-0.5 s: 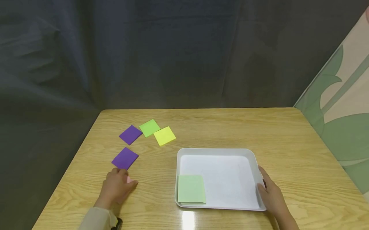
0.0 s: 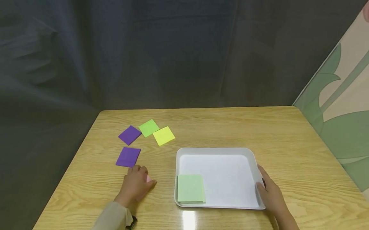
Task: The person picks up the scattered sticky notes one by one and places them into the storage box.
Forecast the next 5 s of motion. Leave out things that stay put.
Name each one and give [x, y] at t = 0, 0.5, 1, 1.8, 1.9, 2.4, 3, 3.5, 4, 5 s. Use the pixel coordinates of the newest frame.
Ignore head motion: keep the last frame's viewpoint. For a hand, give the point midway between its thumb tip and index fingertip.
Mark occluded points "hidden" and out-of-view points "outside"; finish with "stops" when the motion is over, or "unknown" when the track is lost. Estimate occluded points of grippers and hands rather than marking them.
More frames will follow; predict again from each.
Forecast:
pink sticky note pad: [141, 181] [154, 186] [159, 189] [161, 189] [161, 188] [171, 184] [187, 186] [192, 187] stops
left hand: [156, 179] [166, 184] [172, 189] [169, 191] [169, 190] [180, 184] [198, 187] [203, 189] [205, 191] [208, 192]

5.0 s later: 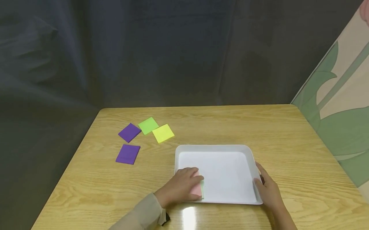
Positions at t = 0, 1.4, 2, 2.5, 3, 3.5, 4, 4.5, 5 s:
purple sticky note pad: [128, 154] [128, 154] [129, 153] [130, 153] [141, 152] [163, 148] [183, 155] [192, 160] [192, 159]
left hand: [207, 188] [148, 153] [138, 157] [134, 157] [144, 154] [165, 152] [185, 159] [193, 163] [194, 163]

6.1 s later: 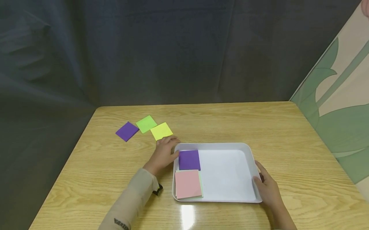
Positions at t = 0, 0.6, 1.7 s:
left hand: [184, 147] [172, 141] [171, 133]

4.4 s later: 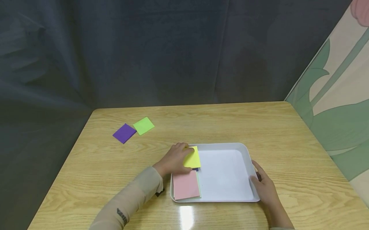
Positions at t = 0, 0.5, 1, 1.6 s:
left hand: [196, 160] [195, 162] [191, 148] [164, 128]

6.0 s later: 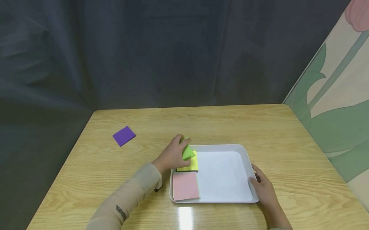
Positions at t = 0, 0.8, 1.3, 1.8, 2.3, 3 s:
lime green sticky note pad: [186, 150] [191, 158] [190, 160] stops
left hand: [194, 150] [200, 161] [200, 162] [197, 162] [184, 146] [148, 135]

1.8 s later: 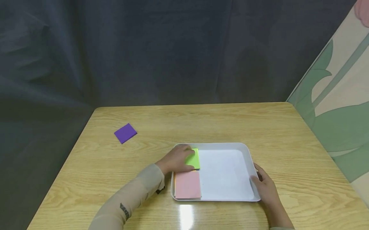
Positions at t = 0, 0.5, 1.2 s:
left hand: [198, 161] [186, 144] [149, 132]

